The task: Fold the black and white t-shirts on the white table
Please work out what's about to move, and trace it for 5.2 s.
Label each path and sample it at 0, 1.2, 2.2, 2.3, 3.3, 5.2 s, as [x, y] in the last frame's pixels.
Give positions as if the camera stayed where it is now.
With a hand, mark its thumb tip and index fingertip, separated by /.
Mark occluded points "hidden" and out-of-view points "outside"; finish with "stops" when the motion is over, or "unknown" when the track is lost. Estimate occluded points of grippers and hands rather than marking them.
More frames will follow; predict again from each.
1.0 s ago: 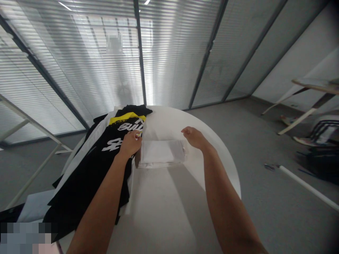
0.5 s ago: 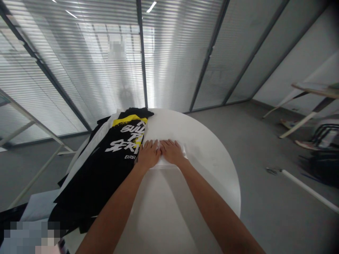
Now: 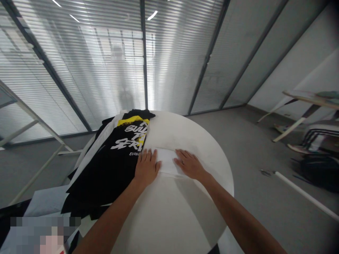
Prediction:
folded white t-shirt: [167, 162] [205, 150] [213, 146] stops
left hand: [160, 162]/[157, 151] [129, 161]/[128, 153] [130, 161]/[128, 153] [129, 161]/[128, 153] [111, 155]/[103, 156] [110, 165]/[107, 168]
right hand: [177, 160]/[176, 151] [197, 148]/[197, 140] [185, 154]/[184, 153] [178, 157]/[177, 149] [173, 161]/[173, 152] [174, 161]/[173, 153]

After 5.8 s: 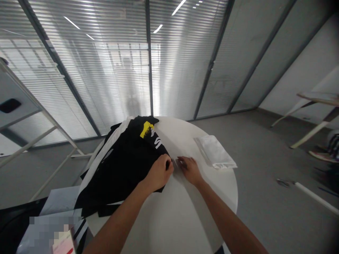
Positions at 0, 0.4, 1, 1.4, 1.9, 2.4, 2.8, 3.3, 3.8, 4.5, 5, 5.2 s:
black t-shirt with yellow and white print: [137, 159] [150, 166] [153, 167] [153, 169] [155, 173] [156, 176] [157, 177] [156, 179] [154, 176] [151, 172] [157, 175] [158, 174]
left hand: [172, 163]/[172, 166] [163, 172]/[164, 171] [134, 175]/[133, 174] [136, 176]/[138, 175] [139, 188]/[141, 192] [145, 167]/[147, 161] [143, 167]/[144, 167] [141, 162]/[141, 160] [140, 153]/[138, 152] [108, 145]/[105, 143] [156, 158]/[157, 151] [155, 157]/[156, 151]
right hand: [181, 163]/[178, 158] [184, 162]/[180, 158] [189, 161]/[188, 163] [178, 162]/[177, 155] [185, 169]/[184, 174] [167, 160]/[165, 154] [175, 158]/[171, 157] [180, 155]/[177, 153] [161, 156]/[160, 150] [183, 149]/[185, 143] [186, 146]/[183, 144] [193, 142]/[192, 139]

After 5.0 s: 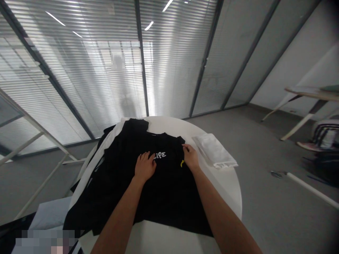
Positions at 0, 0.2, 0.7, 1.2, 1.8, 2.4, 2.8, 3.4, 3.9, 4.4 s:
left hand: [155, 161]/[156, 154] [154, 161]/[155, 154] [153, 161]/[154, 155] [153, 161]/[154, 154] [155, 167]/[157, 163] [156, 182]/[157, 182] [160, 184]/[158, 185] [159, 181]/[157, 183] [113, 152]/[110, 155] [114, 150]/[113, 149]
right hand: [185, 147]/[182, 145] [192, 143]/[191, 139] [181, 146]/[180, 148] [202, 141]/[203, 140] [182, 157]/[181, 152] [174, 179]/[171, 170] [178, 174]/[178, 170] [162, 159]/[161, 152] stops

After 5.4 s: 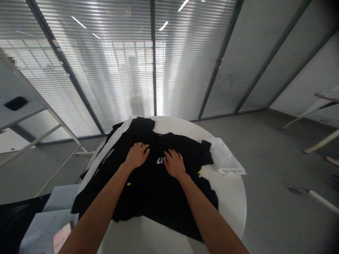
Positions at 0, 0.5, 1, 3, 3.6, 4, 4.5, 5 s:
left hand: [150, 151]/[150, 146] [146, 151]/[143, 144] [147, 150]/[145, 143] unknown

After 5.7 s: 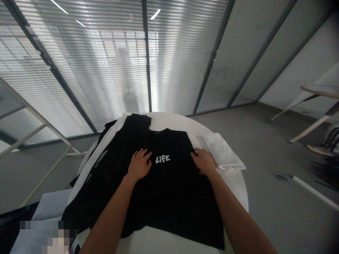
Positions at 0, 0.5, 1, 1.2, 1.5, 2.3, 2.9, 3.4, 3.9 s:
black t-shirt with yellow and white print: [162, 181] [162, 181] [164, 181] [165, 182] [166, 181] [164, 183] [161, 183] [151, 186] [153, 187]
left hand: [150, 161]/[152, 153] [150, 161]/[152, 153] [166, 146]/[169, 142] [177, 140]/[178, 136] [177, 143]/[177, 138] [172, 145]/[166, 137] [165, 143]/[159, 131] [136, 147]/[135, 135] [134, 149]/[132, 143]
right hand: [192, 152]/[193, 149] [191, 151]/[188, 145] [187, 152]/[183, 146] [185, 155]/[179, 148] [183, 156]/[177, 150] [178, 163]/[174, 158] [176, 163]/[173, 156] [143, 180]/[136, 175] [166, 161]/[161, 157]

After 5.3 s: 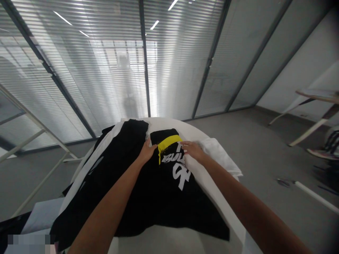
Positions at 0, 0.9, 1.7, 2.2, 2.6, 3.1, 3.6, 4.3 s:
black t-shirt with yellow and white print: [164, 183] [167, 179] [167, 178] [166, 161] [168, 160] [169, 158] [170, 157] [172, 152]
right hand: [183, 148]/[179, 145] [173, 161]/[176, 152] [182, 165]/[177, 158] [183, 148]/[182, 142] [175, 170]/[179, 156] [184, 163]/[183, 153] [172, 174]/[170, 167] [185, 159]/[184, 155]

